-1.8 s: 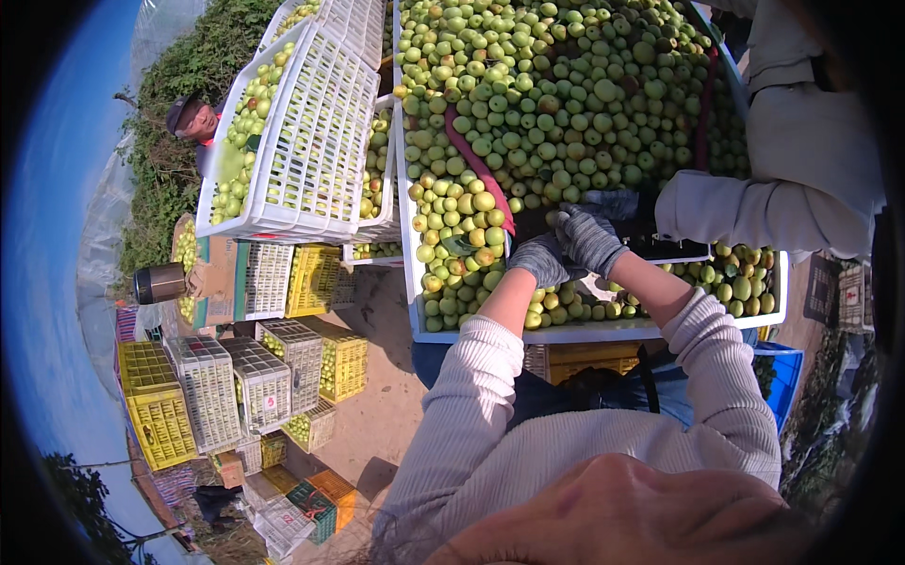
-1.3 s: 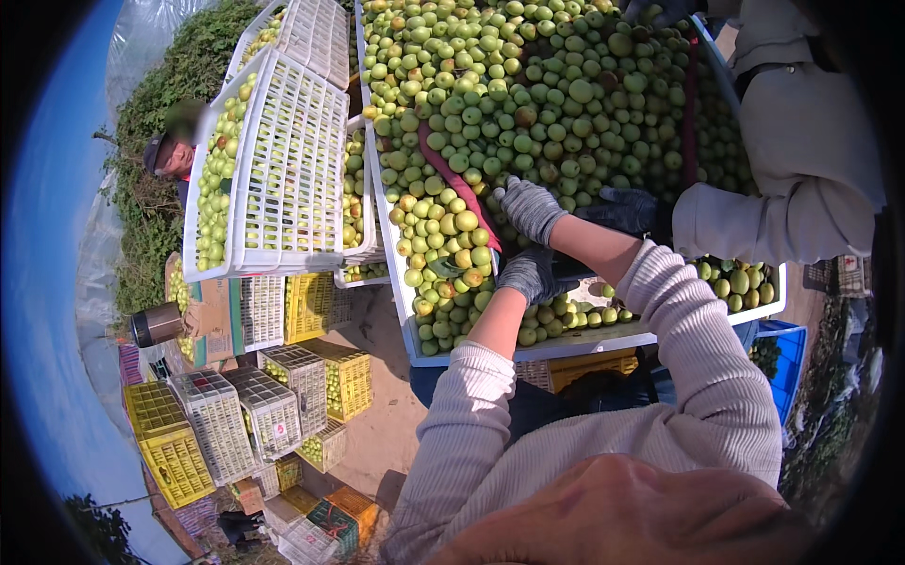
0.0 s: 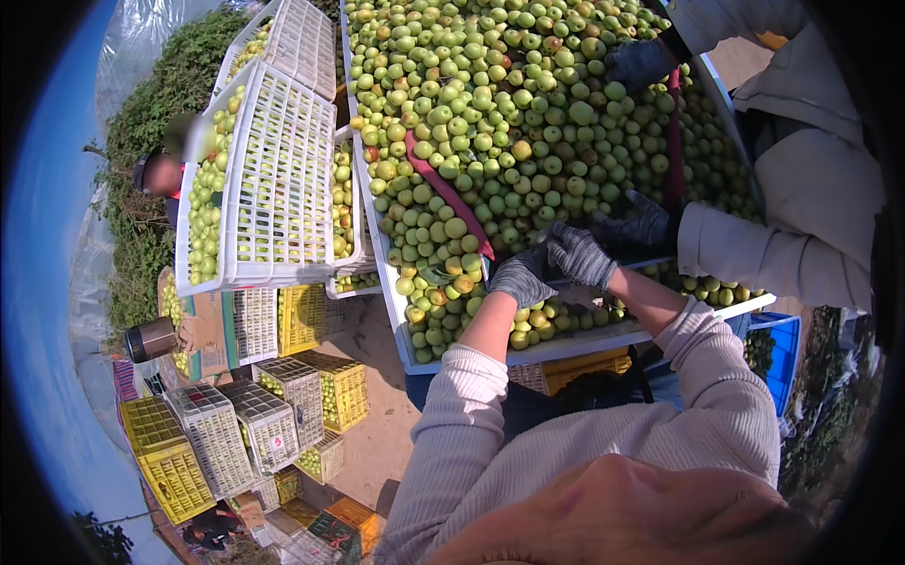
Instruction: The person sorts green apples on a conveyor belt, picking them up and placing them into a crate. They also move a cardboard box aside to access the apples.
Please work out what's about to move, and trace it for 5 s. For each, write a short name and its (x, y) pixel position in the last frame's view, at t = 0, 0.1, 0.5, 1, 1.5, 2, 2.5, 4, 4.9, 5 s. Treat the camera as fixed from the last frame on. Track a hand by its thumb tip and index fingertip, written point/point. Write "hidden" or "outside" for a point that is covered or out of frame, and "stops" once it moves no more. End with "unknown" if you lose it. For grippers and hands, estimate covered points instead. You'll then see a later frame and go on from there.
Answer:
handful of green apples: hidden hidden hidden (561, 197) (553, 187) (458, 343) (627, 127) hidden hidden hidden
left hand: (554, 290)/(551, 257) (551, 290)/(545, 250) (552, 291)/(543, 242) (551, 290)/(543, 246) (559, 287)/(556, 240) (559, 285)/(553, 236) (558, 284)/(548, 239) (555, 277)/(534, 227) (552, 275)/(529, 226) (560, 276)/(545, 232)
right hand: (549, 245)/(544, 241) (562, 228)/(557, 221) (586, 189)/(568, 162) (557, 205)/(560, 189) (551, 176)/(540, 173) (419, 338)/(390, 314) (627, 93)/(596, 60) (688, 317)/(678, 311) (736, 346)/(737, 345) (726, 335)/(730, 328)

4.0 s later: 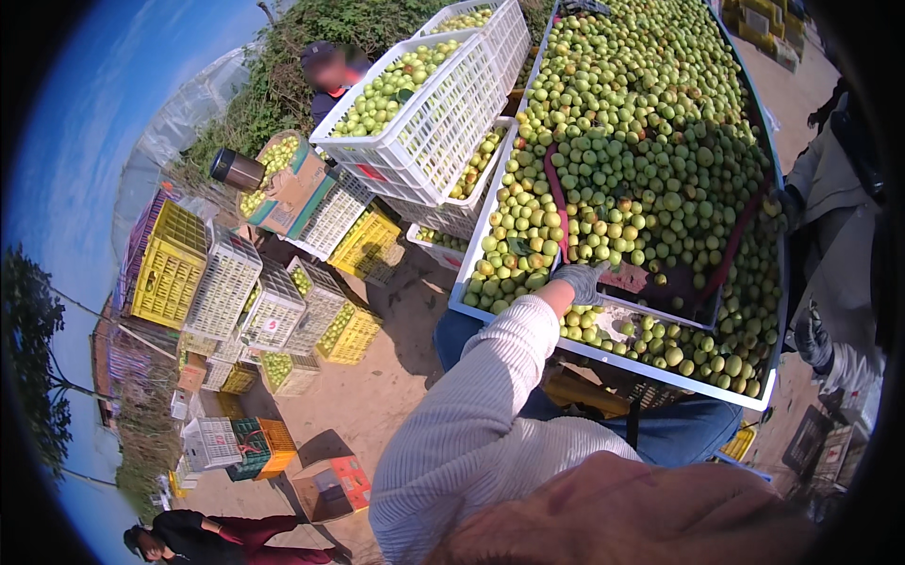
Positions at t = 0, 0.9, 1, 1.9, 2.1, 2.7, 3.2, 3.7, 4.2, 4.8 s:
left hand: (600, 304)/(603, 261) (597, 306)/(599, 262) (603, 309)/(608, 273) (617, 318)/(624, 291) (622, 316)/(634, 283) (620, 316)/(629, 289) (613, 313)/(625, 294) (620, 322)/(623, 301) (615, 317)/(629, 285) (622, 318)/(631, 283)
right hand: (685, 396)/(678, 390) (709, 462)/(709, 465) (707, 438)/(713, 436) (645, 251)/(645, 243) (639, 235)/(632, 213) (608, 208)/(615, 198) (596, 203)/(603, 190) (597, 194)/(612, 187) (602, 198)/(614, 191) (623, 219)/(630, 208)

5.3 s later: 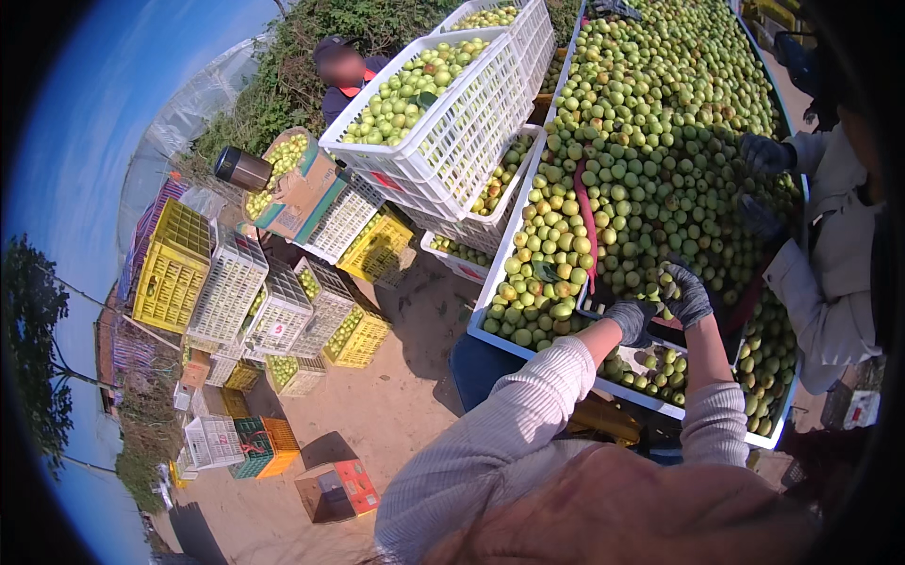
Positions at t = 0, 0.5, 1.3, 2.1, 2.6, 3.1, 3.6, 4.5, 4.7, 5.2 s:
handful of green apples: (669, 287) (736, 357) hidden hidden hidden hidden hidden hidden hidden hidden
left hand: (647, 343)/(655, 312) (642, 343)/(656, 305) (642, 340)/(646, 309) (640, 337)/(638, 313) (642, 342)/(645, 315) (648, 337)/(653, 305) (645, 348)/(654, 321) (643, 350)/(657, 316) (644, 352)/(654, 322) (647, 355)/(647, 331)
right hand: (670, 268)/(666, 254) (748, 357)/(739, 328) (711, 386)/(701, 370) (708, 488)/(698, 482) (741, 451)/(725, 449) (632, 287)/(633, 268) (652, 238)/(652, 221) (652, 216)/(648, 196) (646, 210)/(643, 193) (647, 218)/(642, 201)

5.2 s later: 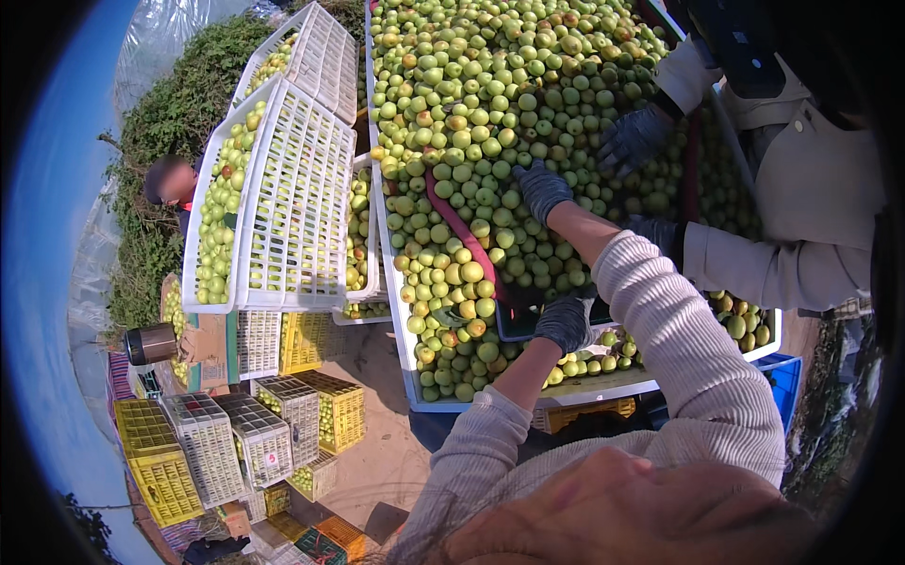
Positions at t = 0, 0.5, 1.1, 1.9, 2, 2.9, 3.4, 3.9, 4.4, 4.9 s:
left hand: (602, 329)/(591, 302) (598, 326)/(596, 279) (600, 325)/(593, 280) (597, 319)/(597, 282) (598, 316)/(597, 284) (590, 330)/(589, 311) (601, 328)/(606, 291) (603, 328)/(594, 295) (587, 325)/(574, 318) (601, 325)/(592, 315)
right hand: (532, 185)/(518, 168) (549, 219)/(542, 199) (775, 380)/(771, 375) (554, 276)/(542, 228) (560, 276)/(549, 230) (569, 257)/(564, 223) (571, 216)/(567, 198) (766, 356)/(761, 352) (584, 274)/(575, 245) (532, 260)/(525, 227)

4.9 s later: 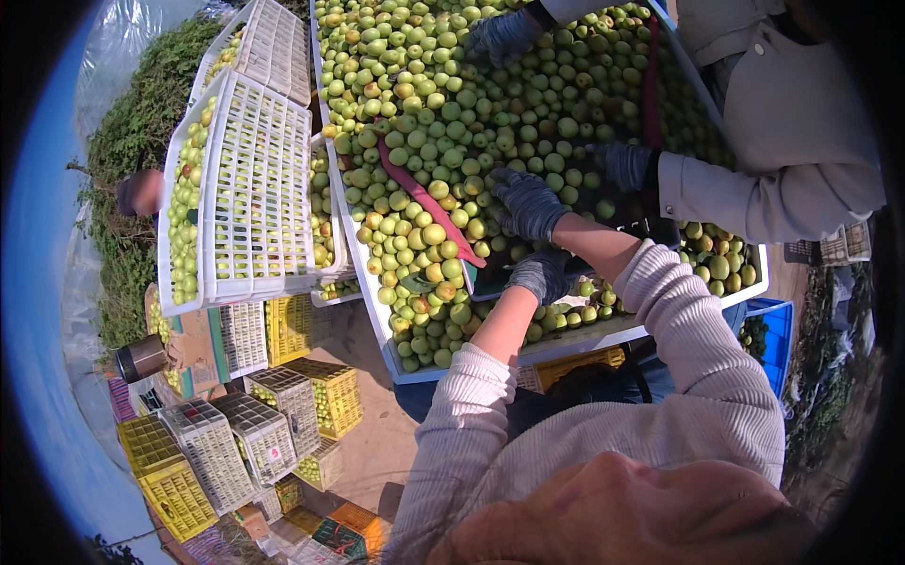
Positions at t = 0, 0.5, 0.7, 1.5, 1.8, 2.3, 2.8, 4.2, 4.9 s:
handful of green apples: hidden hidden hidden (519, 122) (611, 190) hidden hidden hidden hidden
left hand: (576, 276)/(566, 267) (575, 277)/(573, 252) (577, 277)/(576, 249) (572, 278)/(577, 244) (574, 279)/(572, 244) (578, 276)/(569, 242) (566, 277)/(562, 256) (571, 285)/(567, 249) (580, 286)/(569, 246)
right hand: (497, 217)/(487, 184) (506, 224)/(498, 211) (507, 176)/(501, 155) (507, 126)/(518, 120) (610, 171)/(605, 186) (749, 300)/(747, 293) (544, 211)/(541, 190) (485, 139)/(475, 122) (502, 125)/(494, 106)

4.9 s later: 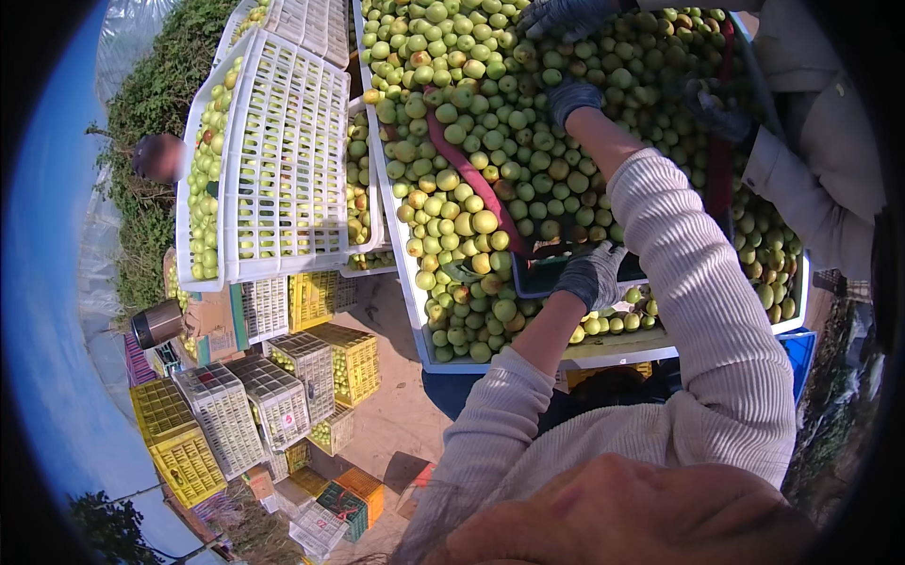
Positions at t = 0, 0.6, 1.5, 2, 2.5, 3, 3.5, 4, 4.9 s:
handful of green apples: hidden hidden (515, 131) (551, 162) (594, 204) hidden hidden hidden hidden
left hand: (625, 290)/(619, 245) (618, 285)/(620, 249) (615, 287)/(619, 252) (609, 279)/(617, 251) (614, 283)/(612, 256) (620, 278)/(614, 244) (609, 278)/(600, 251) (616, 279)/(609, 244) (531, 125)/(526, 100)
right hand: (560, 107)/(552, 85) (565, 163)/(552, 150) (519, 134)/(511, 118) (535, 191)/(538, 180) (589, 212)/(586, 202) (797, 346)/(798, 339) (625, 205)/(619, 186) (763, 307)/(760, 301) (600, 236)/(606, 209)

